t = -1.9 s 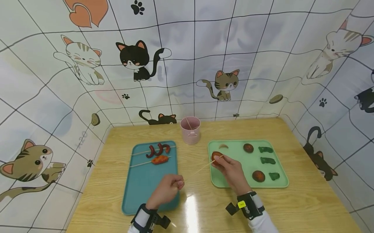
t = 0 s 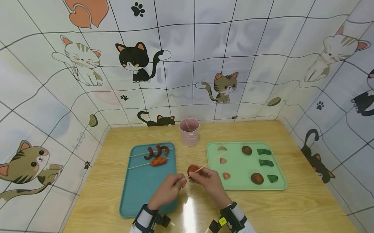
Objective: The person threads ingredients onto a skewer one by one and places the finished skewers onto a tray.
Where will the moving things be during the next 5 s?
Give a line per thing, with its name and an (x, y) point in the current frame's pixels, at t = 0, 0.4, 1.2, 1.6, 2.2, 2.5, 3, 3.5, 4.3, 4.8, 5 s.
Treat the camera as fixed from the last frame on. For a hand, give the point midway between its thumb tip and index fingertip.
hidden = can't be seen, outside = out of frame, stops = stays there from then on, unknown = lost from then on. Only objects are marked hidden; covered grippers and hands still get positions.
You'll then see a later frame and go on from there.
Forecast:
wooden skewer: (205, 166) (199, 165) (188, 164) (187, 164) (187, 166) (187, 167) (187, 167) (189, 167) (193, 170) (199, 171) (199, 171)
brown mushroom: (193, 171) (189, 172) (179, 172) (177, 172) (178, 174) (177, 175) (178, 175) (179, 176) (183, 177) (188, 179) (188, 180)
brown mushroom: (247, 150) (247, 150) (247, 150) (245, 150) (245, 149) (245, 149) (248, 149) (245, 147) (234, 151) (226, 157) (224, 158)
left hand: (187, 183) (182, 182) (172, 183) (171, 183) (171, 185) (171, 187) (171, 186) (172, 187) (176, 189) (180, 191) (180, 191)
right hand: (192, 171) (196, 168) (237, 144) (245, 147) (245, 149) (245, 150) (245, 149) (244, 146) (237, 147) (228, 152) (225, 153)

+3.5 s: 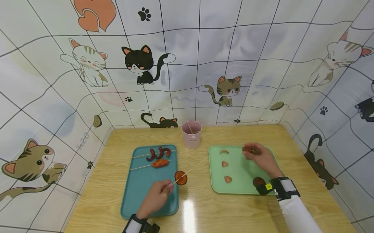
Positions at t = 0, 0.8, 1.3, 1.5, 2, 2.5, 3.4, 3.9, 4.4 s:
wooden skewer: (191, 170) (195, 172) (201, 174) (201, 174) (202, 176) (202, 176) (203, 177) (203, 177) (206, 173)
brown mushroom: (181, 178) (185, 179) (189, 181) (189, 182) (190, 184) (192, 184) (191, 184) (190, 185) (196, 180)
brown mushroom: (248, 150) (236, 154) (228, 159) (226, 161) (225, 161) (221, 164) (218, 168) (217, 168) (209, 171)
left hand: (174, 189) (178, 190) (182, 193) (182, 193) (182, 194) (183, 195) (182, 195) (182, 196) (187, 192)
right hand: (246, 149) (239, 151) (230, 155) (228, 156) (227, 158) (224, 160) (221, 165) (220, 166) (210, 170)

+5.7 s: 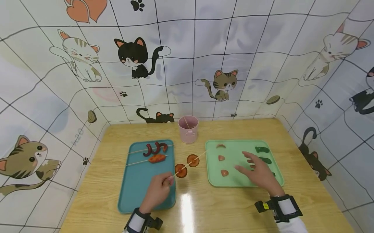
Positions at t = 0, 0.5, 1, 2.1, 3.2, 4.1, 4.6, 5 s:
wooden skewer: (191, 162) (188, 162) (187, 163) (190, 166) (194, 166) (193, 166) (190, 167) (180, 166)
brown mushroom: (181, 170) (178, 170) (177, 171) (180, 173) (184, 174) (183, 175) (178, 175) (169, 172)
brown mushroom: (193, 161) (190, 160) (189, 161) (193, 163) (197, 164) (196, 164) (192, 166) (183, 164)
brown mushroom: (255, 175) (254, 175) (254, 174) (235, 157) (217, 152) (209, 156) (205, 160) (196, 160)
left hand: (172, 182) (171, 181) (170, 182) (173, 184) (176, 185) (175, 185) (174, 184) (165, 179)
right hand: (241, 159) (252, 176) (254, 176) (238, 156) (222, 149) (214, 155) (210, 157) (204, 158)

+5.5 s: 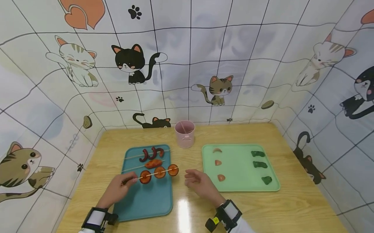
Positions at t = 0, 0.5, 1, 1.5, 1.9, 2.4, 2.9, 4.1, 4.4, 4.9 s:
wooden skewer: (155, 173) (146, 174) (144, 175) (142, 178) (142, 181) (125, 187) stops
brown mushroom: (146, 177) (138, 177) stops
brown mushroom: (160, 172) (152, 174) stops
brown mushroom: (173, 170) (165, 171) (164, 173) stops
left hand: (140, 180) (133, 180) (132, 181) (131, 182) (133, 181) (141, 165) (158, 153) (184, 130) stops
right hand: (188, 176) (174, 188) (173, 191) (173, 192) (172, 191) (180, 173) (195, 144) (184, 125) stops

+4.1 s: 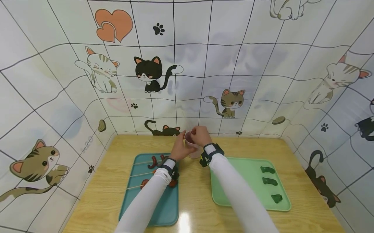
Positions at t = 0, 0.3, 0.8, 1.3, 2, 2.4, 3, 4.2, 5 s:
wooden skewer: hidden hidden (190, 137) (195, 133) (217, 120) (232, 126) (225, 155) (210, 175) (199, 175)
left hand: (193, 139) (194, 139) (193, 140) (194, 140) (189, 137) (190, 144) (200, 174) (195, 193) (184, 193)
right hand: (193, 134) (193, 134) (193, 134) (197, 129) (215, 123) (222, 137) (213, 166) (204, 182) (243, 162)

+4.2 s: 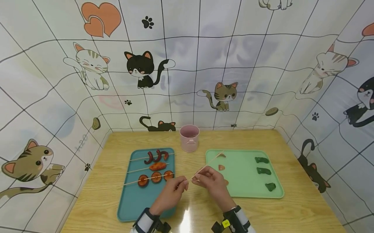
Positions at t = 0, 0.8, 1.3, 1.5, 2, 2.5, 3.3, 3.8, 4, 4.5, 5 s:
wooden skewer: (204, 168) (194, 168) (194, 168) (193, 168) (193, 169) (192, 170) (194, 170) (198, 172) stops
green pepper piece: (262, 160) (262, 160) (262, 160) (261, 159) (260, 159) (258, 156) (244, 153) (233, 157) (228, 158) (222, 159) (219, 159)
left hand: (190, 186) (180, 186) (178, 186) (178, 187) (178, 188) (176, 189) (178, 188) (182, 192) stops
right hand: (199, 175) (237, 154) (259, 152) (261, 155) (262, 159) (261, 157) (248, 152) (236, 157) (232, 159) (225, 159) (223, 159)

